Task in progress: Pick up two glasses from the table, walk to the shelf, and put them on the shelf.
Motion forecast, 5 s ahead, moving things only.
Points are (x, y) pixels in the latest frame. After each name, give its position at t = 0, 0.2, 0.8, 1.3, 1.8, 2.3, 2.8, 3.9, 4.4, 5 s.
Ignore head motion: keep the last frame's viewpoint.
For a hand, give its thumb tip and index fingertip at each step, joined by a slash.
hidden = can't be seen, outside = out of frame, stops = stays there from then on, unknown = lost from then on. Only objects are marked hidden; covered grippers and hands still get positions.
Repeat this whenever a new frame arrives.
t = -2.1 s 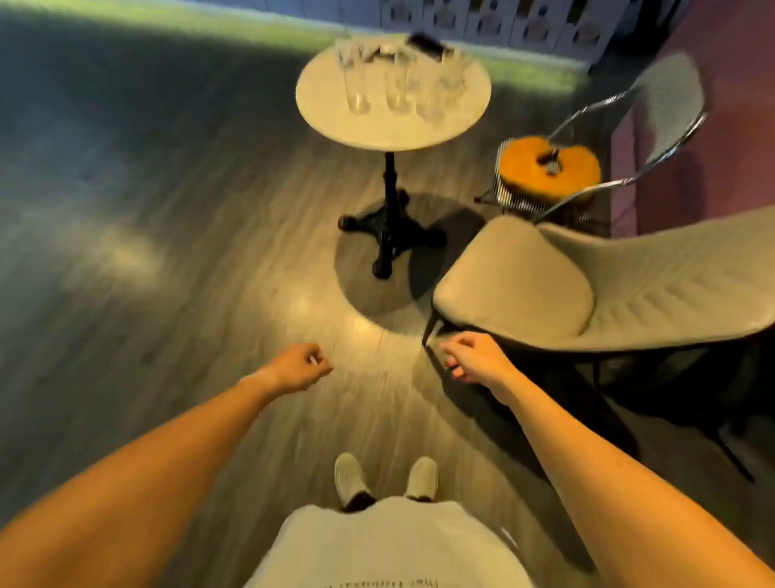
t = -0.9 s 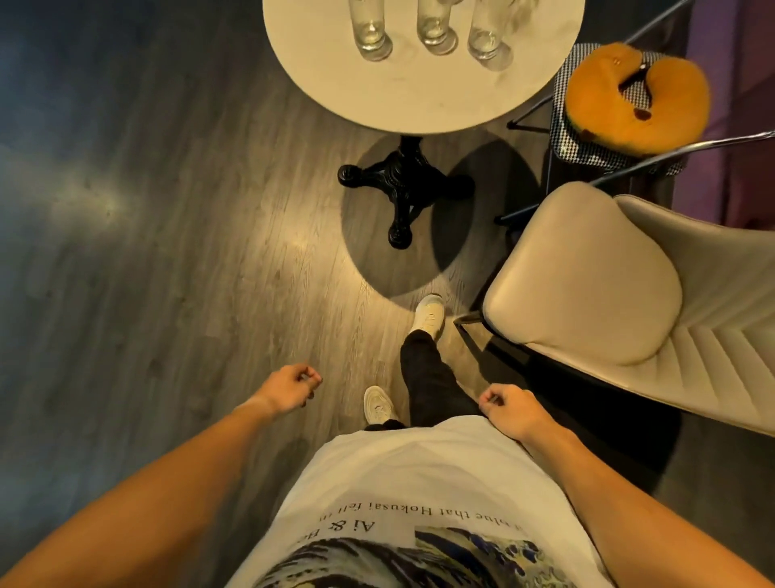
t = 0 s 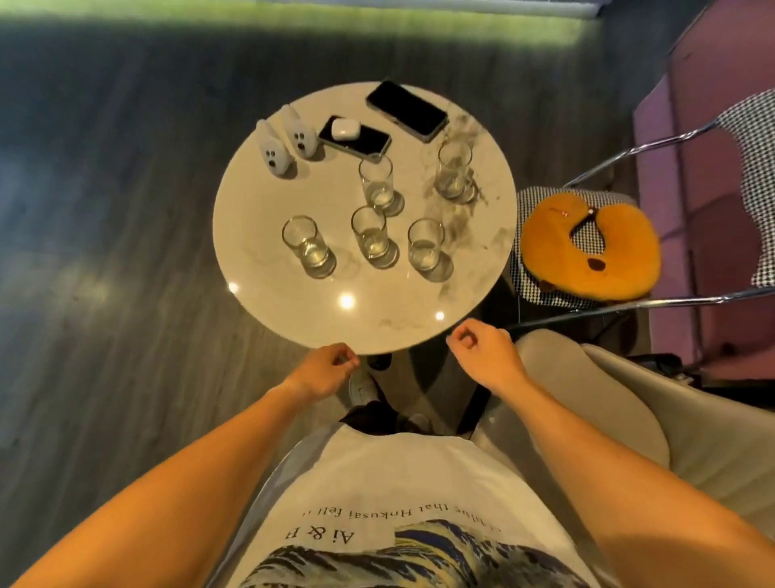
clear drinking glass: (425, 245) (425, 245) (426, 244) (419, 256) (289, 339) outside hidden hidden hidden hidden
clear drinking glass: (371, 233) (371, 233) (371, 233) (366, 258) (245, 407) outside hidden hidden hidden hidden
left hand: (355, 361)/(354, 368) (351, 345)/(349, 352) (381, 256)/(365, 231) (368, 264)/(362, 256) (246, 419)/(244, 425) outside unknown
right hand: (449, 333)/(453, 339) (426, 272)/(438, 252) (423, 257)/(427, 250) (420, 268)/(422, 264) (279, 357)/(288, 344) outside unknown

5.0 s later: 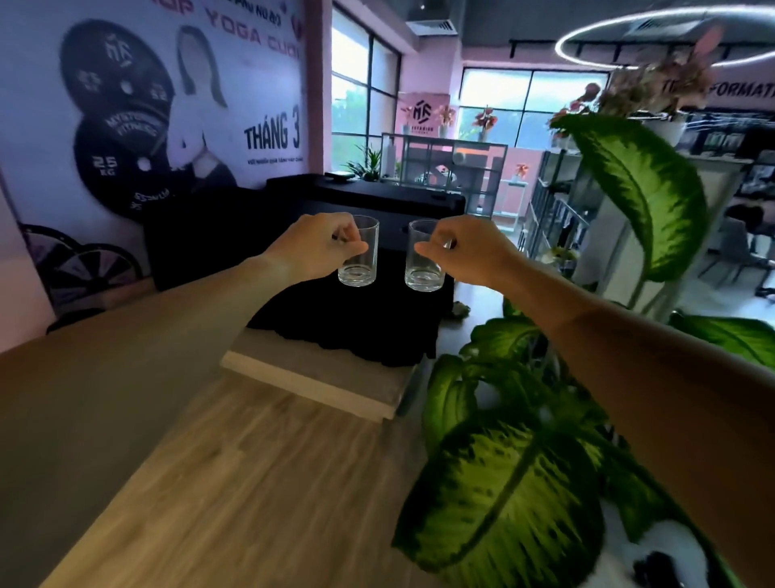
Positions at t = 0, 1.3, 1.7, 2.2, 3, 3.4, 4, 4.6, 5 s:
clear drinking glass: (425, 256) (301, 180) (248, 163) (177, 156) (24, 145) outside outside outside outside
clear drinking glass: (358, 252) (271, 181) (220, 164) (149, 158) outside outside outside outside outside
left hand: (364, 244)/(356, 247) (276, 178)/(271, 180) (224, 162)/(220, 163) (148, 155)/(145, 156) outside outside outside outside outside
right hand: (415, 242)/(430, 254) (296, 178)/(302, 183) (242, 159)/(248, 164) (168, 151)/(174, 156) (16, 141)/(21, 145) outside outside outside outside

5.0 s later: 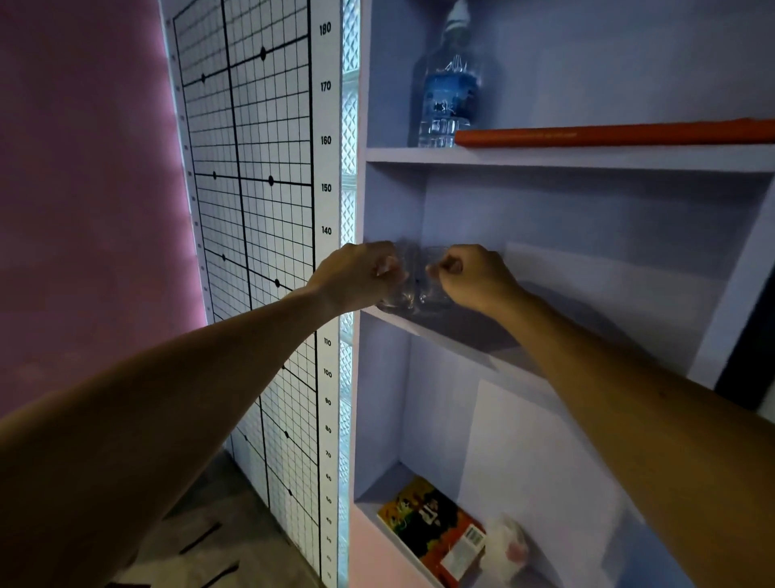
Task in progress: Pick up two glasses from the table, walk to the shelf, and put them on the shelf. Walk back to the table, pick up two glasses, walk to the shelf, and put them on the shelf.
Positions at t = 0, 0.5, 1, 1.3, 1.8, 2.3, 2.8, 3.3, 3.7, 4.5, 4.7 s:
clear drinking glass: (435, 279) (437, 267) (430, 266) (427, 264) (427, 264) hidden hidden hidden hidden hidden hidden
left hand: (402, 272)/(395, 271) (402, 267)/(389, 267) (406, 269)/(384, 239) (412, 266)/(384, 239) (413, 263)/(391, 247) (364, 283)/(351, 278) outside unknown
right hand: (431, 267)/(442, 279) (434, 273)/(440, 245) (439, 269)/(449, 247) (444, 272)/(452, 252) (453, 277)/(450, 262) (407, 277)/(403, 275) (225, 553)/(227, 545) outside outside outside outside

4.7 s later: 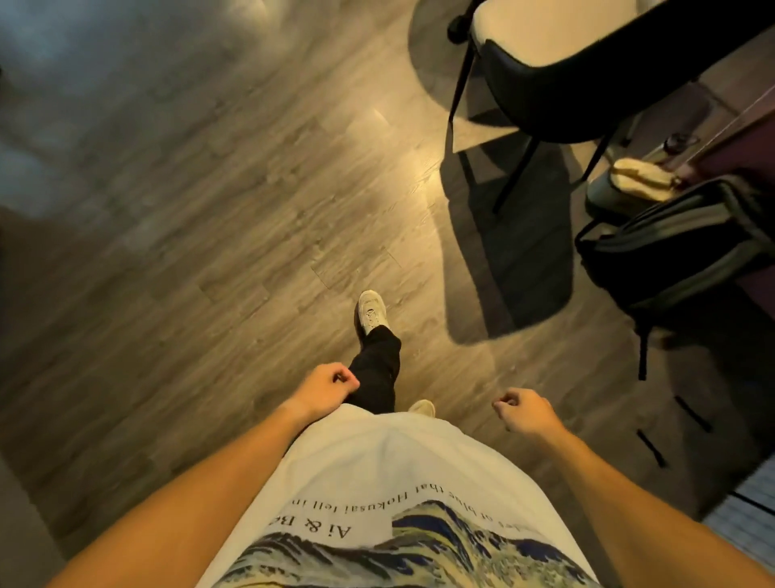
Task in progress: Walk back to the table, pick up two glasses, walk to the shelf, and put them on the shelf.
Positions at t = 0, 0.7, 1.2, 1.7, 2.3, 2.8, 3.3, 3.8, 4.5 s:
left hand: (356, 377)/(356, 385) (333, 143)/(332, 151) outside outside outside outside outside outside outside
right hand: (495, 405)/(494, 414) (469, 124)/(463, 129) outside outside outside outside outside outside outside

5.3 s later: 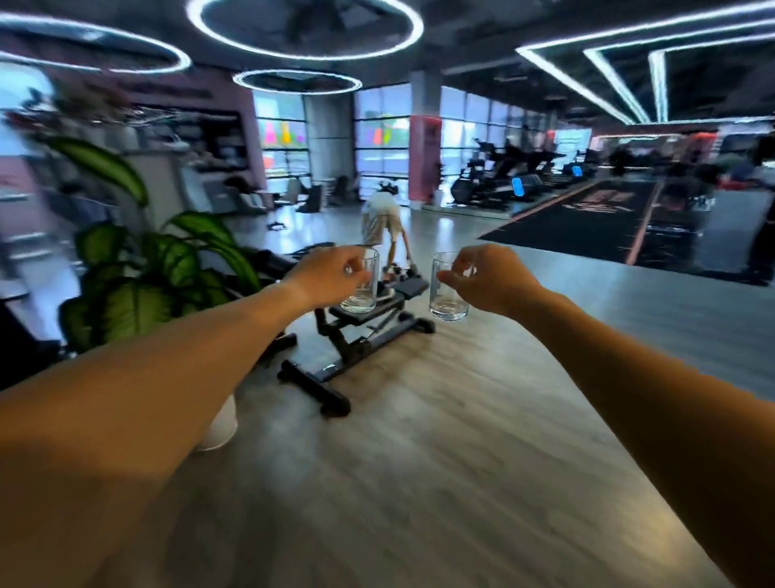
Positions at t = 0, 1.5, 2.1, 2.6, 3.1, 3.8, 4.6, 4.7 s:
clear drinking glass: (361, 280) (2, 217) outside outside outside outside hidden hidden
clear drinking glass: (451, 287) (71, 209) outside outside outside outside hidden hidden
left hand: (367, 272)/(357, 276) (6, 214)/outside outside outside outside outside unknown
right hand: (432, 271)/(447, 278) (58, 205)/(69, 209) outside outside outside outside unknown

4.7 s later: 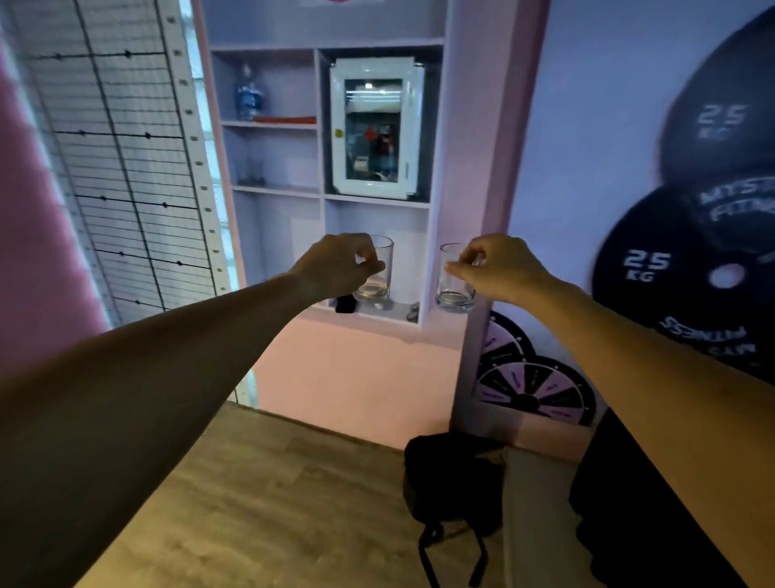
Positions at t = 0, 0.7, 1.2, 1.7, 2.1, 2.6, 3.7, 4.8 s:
clear drinking glass: (374, 269) (271, 203) (258, 177) (241, 171) (242, 167) (246, 169) stops
clear drinking glass: (457, 278) (324, 209) (297, 179) (271, 173) (265, 171) (268, 170) stops
left hand: (382, 264)/(370, 268) (275, 198)/(269, 201) (259, 174)/(253, 175) (241, 169)/(240, 170) (243, 166)/(239, 168) (249, 168)/(245, 169) (254, 170)/(241, 156) (230, 177)/(224, 176)
right hand: (446, 264)/(459, 272) (314, 200)/(324, 203) (290, 173)/(296, 176) (265, 167)/(268, 168) (262, 167)/(266, 171) (263, 166)/(267, 165) (266, 172)/(277, 158) (241, 185)/(250, 188)

